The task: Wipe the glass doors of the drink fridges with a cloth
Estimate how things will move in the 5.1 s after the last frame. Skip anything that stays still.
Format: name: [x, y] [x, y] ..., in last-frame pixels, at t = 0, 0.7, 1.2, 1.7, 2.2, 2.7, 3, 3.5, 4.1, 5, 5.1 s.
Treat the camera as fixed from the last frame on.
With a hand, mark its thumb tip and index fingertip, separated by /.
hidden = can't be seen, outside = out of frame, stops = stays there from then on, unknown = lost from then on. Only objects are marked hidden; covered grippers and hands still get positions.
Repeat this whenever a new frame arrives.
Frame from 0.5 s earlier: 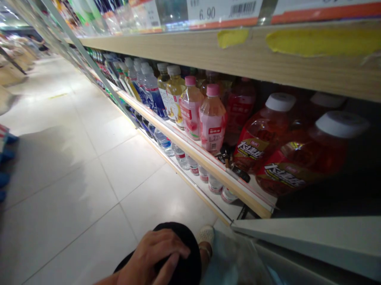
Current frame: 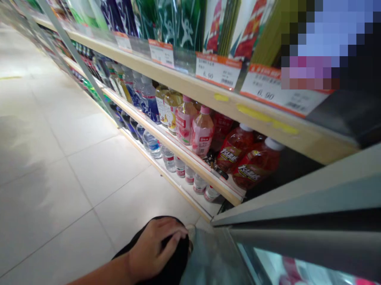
left hand: [180, 235]/[189, 239] outside unknown

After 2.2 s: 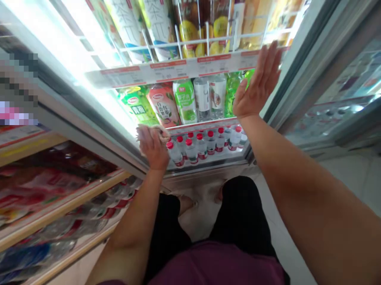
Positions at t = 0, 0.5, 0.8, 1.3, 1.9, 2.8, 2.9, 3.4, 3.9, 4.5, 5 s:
beige cleaning cloth: [153, 135] [165, 139] [168, 149] [166, 153] [157, 140] [176, 127] [180, 138] [182, 112] [192, 92] [196, 118] [166, 122]
left hand: [163, 140]/[155, 131] [170, 146]/[170, 137] [178, 154]/[181, 145] [173, 156]/[182, 149] [172, 149]/[174, 140] [185, 133]/[192, 123] [188, 137]/[201, 132] [192, 122]/[208, 112] [200, 112]/[216, 100] [203, 122]/[220, 115] [177, 129]/[190, 123]
right hand: [243, 77]/[265, 50] [245, 77]/[264, 50] [245, 78]/[264, 51] [244, 80]/[260, 50] [243, 80]/[259, 51] [239, 82]/[254, 55] [239, 82]/[253, 55] [237, 82]/[250, 55] [237, 83]/[252, 54] [237, 83]/[251, 55] [237, 84]/[255, 54]

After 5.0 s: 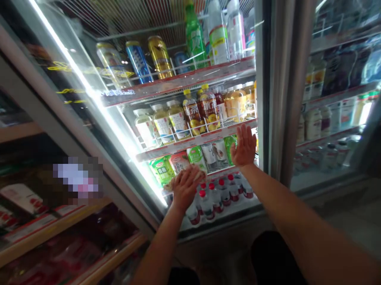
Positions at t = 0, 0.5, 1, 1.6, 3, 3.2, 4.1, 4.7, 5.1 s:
beige cleaning cloth: [185, 177] [144, 160] [156, 157] [181, 145] [217, 122] [195, 110] [144, 138] [145, 164] [145, 171]
left hand: [193, 182]/[203, 175] [161, 166]/[161, 154] [161, 160]/[161, 148] [190, 150]/[198, 138] [225, 129]/[237, 117] [209, 126]/[217, 111] [165, 148]/[160, 133] [159, 168]/[155, 155] [160, 174]/[156, 161]

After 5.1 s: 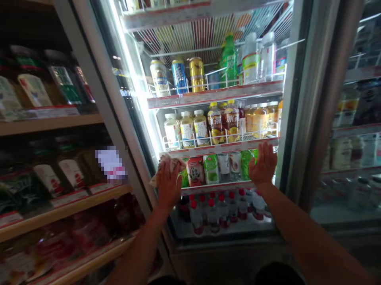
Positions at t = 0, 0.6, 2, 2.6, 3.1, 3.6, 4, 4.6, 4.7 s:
beige cleaning cloth: [167, 168] [179, 165] [230, 180] [200, 173] [173, 179] [169, 197] [158, 192] [158, 177] [156, 171]
left hand: [179, 174]/[177, 161] [193, 174]/[189, 160] [234, 186]/[247, 178] [205, 184]/[217, 177] [180, 190]/[190, 178] [172, 206]/[176, 192] [167, 201]/[165, 187] [166, 182]/[163, 170] [166, 178]/[162, 167]

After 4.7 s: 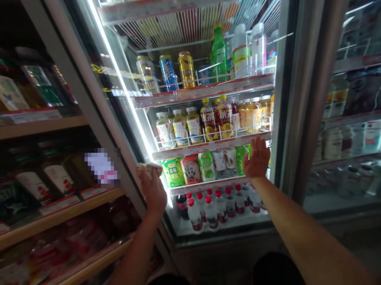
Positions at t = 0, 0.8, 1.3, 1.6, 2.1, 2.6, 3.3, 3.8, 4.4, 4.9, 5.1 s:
beige cleaning cloth: [149, 173] [169, 163] [187, 158] [202, 162] [203, 153] [204, 146] [199, 133] [190, 143] [176, 154] [150, 160] [154, 165]
left hand: [160, 180]/[155, 168] [181, 169]/[181, 157] [194, 168]/[201, 156] [206, 171]/[217, 161] [209, 164]/[220, 153] [213, 157]/[222, 144] [206, 145]/[216, 132] [199, 152]/[207, 141] [182, 162]/[190, 150] [162, 169]/[164, 155] [162, 168]/[162, 155]

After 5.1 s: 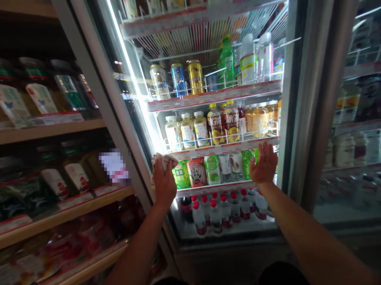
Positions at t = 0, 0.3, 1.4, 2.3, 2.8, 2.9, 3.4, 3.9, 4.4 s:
beige cleaning cloth: [163, 165] [161, 145] [224, 140] [227, 145] [224, 127] [226, 125] [225, 125] [215, 136] [209, 139]
left hand: [170, 169]/[171, 156] [169, 151]/[168, 138] [227, 150]/[242, 142] [233, 155]/[245, 143] [238, 135]/[239, 116] [240, 131]/[236, 110] [170, 127]/[161, 111] [166, 136]/[158, 121] [164, 136]/[157, 121]
right hand: [252, 158]/[260, 144] [251, 158]/[260, 144] [251, 157]/[260, 143] [262, 151]/[264, 135] [256, 149]/[261, 131] [242, 146]/[247, 127] [219, 141]/[218, 131] [211, 147]/[207, 134] [210, 150]/[201, 141]

